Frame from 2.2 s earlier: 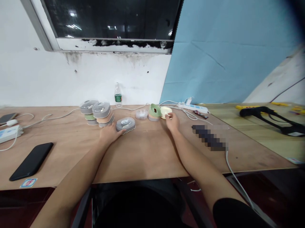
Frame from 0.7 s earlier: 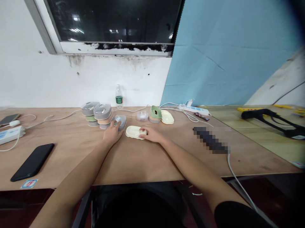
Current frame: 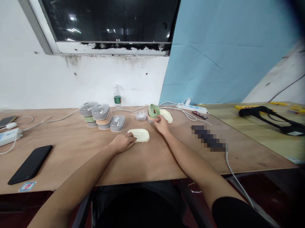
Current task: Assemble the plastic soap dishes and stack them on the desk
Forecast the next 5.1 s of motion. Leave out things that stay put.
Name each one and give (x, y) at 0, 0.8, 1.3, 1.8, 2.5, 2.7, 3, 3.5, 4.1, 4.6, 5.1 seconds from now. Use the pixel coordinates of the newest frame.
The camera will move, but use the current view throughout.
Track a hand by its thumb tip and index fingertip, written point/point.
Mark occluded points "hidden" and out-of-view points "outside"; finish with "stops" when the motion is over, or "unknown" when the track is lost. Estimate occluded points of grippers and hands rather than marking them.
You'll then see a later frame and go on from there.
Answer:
cream soap dish base: (139, 135) (139, 136) (138, 142) (138, 142) (138, 142) (138, 142) (138, 142) (138, 142) hidden hidden hidden
green slotted soap dish tray: (153, 111) (152, 108) (136, 127) (140, 135) (138, 135) (139, 135) (139, 136) (139, 136) (140, 136) (139, 135) (137, 132)
clear soap dish lid: (141, 115) (141, 115) (141, 115) (141, 115) (140, 117) (141, 118) (140, 119) (136, 124) (140, 133) (139, 132) (138, 130)
left hand: (135, 142)/(136, 140) (134, 139)/(134, 130) (127, 128)/(125, 121) (132, 131)/(131, 133) (132, 133)/(129, 128) (132, 134)/(129, 129) (132, 134)/(129, 129) (127, 128)/(124, 119) (132, 130)/(131, 127) (135, 144)/(133, 127) (133, 142)/(132, 125)
right hand: (154, 121)/(156, 116) (155, 117)/(159, 117) (144, 124)/(149, 130) (145, 122)/(146, 123) (142, 124)/(144, 121) (142, 123)/(145, 121) (143, 121)/(146, 120) (145, 121)/(144, 127) (146, 127)/(153, 135) (145, 126)/(151, 133) (144, 124)/(148, 132)

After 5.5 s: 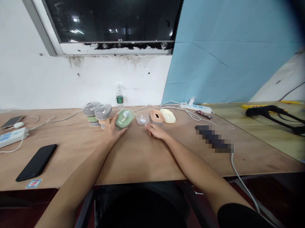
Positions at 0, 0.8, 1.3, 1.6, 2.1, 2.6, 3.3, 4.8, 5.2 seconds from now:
cream soap dish base: (168, 115) (168, 115) (168, 115) (167, 114) (168, 114) (150, 112) (141, 138) (140, 144) (140, 144)
peach slotted soap dish tray: (156, 116) (156, 116) (156, 116) (156, 116) (156, 116) (156, 115) (156, 115) (140, 136) (139, 136)
left hand: (127, 129)/(118, 115) (123, 126)/(114, 117) (121, 125)/(115, 118) (123, 125)/(118, 119) (130, 132)/(129, 128) (129, 130)/(128, 124) (136, 142)/(137, 136) (133, 135)/(126, 142) (132, 135)/(125, 141)
right hand: (145, 125)/(147, 131) (145, 126)/(147, 132) (161, 116)/(161, 118) (170, 118)/(168, 116) (166, 122)/(167, 121) (156, 121)/(157, 120) (156, 121)/(154, 117) (146, 127)/(148, 128) (147, 126)/(148, 124)

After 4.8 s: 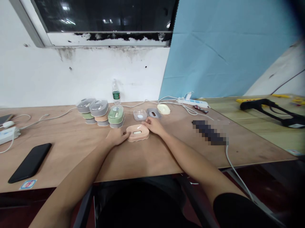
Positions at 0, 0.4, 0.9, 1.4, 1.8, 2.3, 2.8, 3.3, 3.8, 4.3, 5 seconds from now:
peach slotted soap dish tray: (138, 132) (137, 132) (137, 132) (138, 133) (137, 133) (136, 131) (134, 123) (117, 111) (114, 110) stops
clear soap dish lid: (140, 115) (142, 117) (134, 122) (137, 129) (137, 130) (136, 129) (135, 122) (118, 109) (114, 108) stops
left hand: (130, 132)/(124, 139) (130, 131)/(123, 137) (126, 125)/(123, 116) (129, 128)/(129, 124) (130, 131)/(129, 126) (131, 142)/(129, 123) (130, 134)/(126, 117) (120, 121)/(107, 109) (118, 117)/(104, 107) (117, 117)/(105, 107) (131, 132)/(131, 129)
right hand: (143, 123)/(146, 124) (145, 122)/(146, 120) (144, 120)/(145, 121) (142, 124)/(150, 132) (143, 126)/(150, 133) (142, 124)/(149, 131) (145, 119)/(145, 130) (140, 128)/(144, 131) (140, 129)/(144, 131) (152, 115)/(152, 117) (164, 117)/(164, 111)

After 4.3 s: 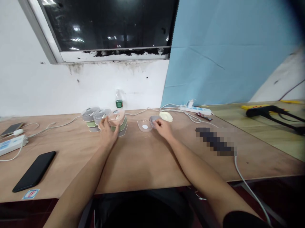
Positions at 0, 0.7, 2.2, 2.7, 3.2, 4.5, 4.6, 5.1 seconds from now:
cream soap dish base: (166, 117) (166, 117) (142, 146) (140, 150) (140, 150) (140, 150) (140, 150) hidden
gray slotted soap dish tray: (154, 121) (154, 121) (155, 123) (146, 117) (142, 141) (139, 141) stops
clear soap dish lid: (145, 125) (145, 125) (145, 125) (145, 125) (145, 125) (143, 128) (145, 126) (139, 132)
left hand: (119, 125)/(108, 116) (133, 141)/(133, 137) (138, 155)/(133, 149) (135, 141)/(133, 131) (133, 146)/(127, 146) (131, 138)/(124, 144) (131, 138)/(124, 144) (136, 147)/(129, 127)
right hand: (154, 123)/(154, 125) (166, 125)/(166, 118) (156, 129)/(155, 125) (152, 123)/(156, 122) (148, 134)/(157, 141) (150, 134)/(151, 131) (149, 131)/(153, 129) (148, 126)/(150, 133)

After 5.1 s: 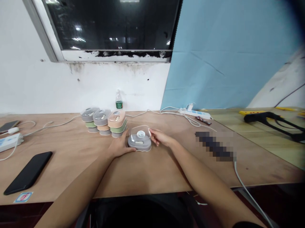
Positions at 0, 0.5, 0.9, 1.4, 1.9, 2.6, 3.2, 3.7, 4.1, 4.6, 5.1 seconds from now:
gray slotted soap dish tray: (139, 143) (139, 141) (138, 140) (136, 135) (132, 131) stops
clear soap dish lid: (140, 135) (138, 137) (138, 137) (136, 132) (133, 128) stops
left hand: (135, 150)/(129, 128) (135, 147)/(130, 131) (133, 146)/(130, 132) (134, 143)/(129, 132) (131, 142)/(129, 137) (126, 140)/(124, 136) (126, 140)/(124, 135) (108, 125)/(105, 126) (80, 123)/(77, 124) (84, 123)/(83, 124) (99, 124)/(88, 118)
right hand: (148, 128)/(150, 136) (146, 132)/(151, 141) (146, 132)/(151, 141) (142, 137)/(150, 139) (140, 139)/(141, 138) (140, 141)/(139, 138) (138, 138)/(140, 138) (137, 138)/(139, 137) (138, 139)/(139, 137) (137, 138)/(139, 134) (139, 136)/(138, 128)

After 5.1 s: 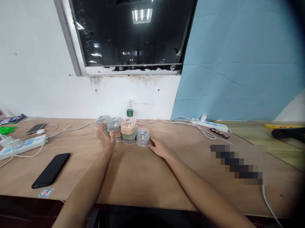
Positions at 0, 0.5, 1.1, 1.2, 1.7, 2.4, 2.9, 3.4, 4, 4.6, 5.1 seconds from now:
cream soap dish base: hidden hidden hidden hidden hidden hidden hidden hidden hidden (150, 147) (153, 142)
gray slotted soap dish tray: (143, 137) (142, 136) (144, 138) (144, 138) (144, 138) (147, 139) (147, 139) (147, 139) (150, 138) (148, 135) (146, 133)
clear soap dish lid: (143, 134) (142, 134) (144, 135) (144, 135) (144, 135) (146, 134) (144, 133) (162, 129) (157, 126) stops
left hand: (112, 131)/(103, 124) (139, 146)/(139, 142) (139, 148)/(139, 143) (140, 148)/(139, 143) (141, 149)/(141, 146) (141, 150)/(140, 146) (141, 151)/(141, 146) (140, 151)/(140, 148) (147, 149)/(148, 140) (147, 145)/(147, 142) (144, 142)/(144, 137)
right hand: (149, 145)/(148, 137) (147, 145)/(147, 133) (149, 143)/(148, 135) (149, 144)/(149, 136) (146, 146)/(144, 137) (141, 141)/(138, 136) (138, 138)/(137, 138) (166, 132)/(163, 131) (163, 135)/(160, 131) (156, 138)/(153, 135) (151, 151)/(152, 146)

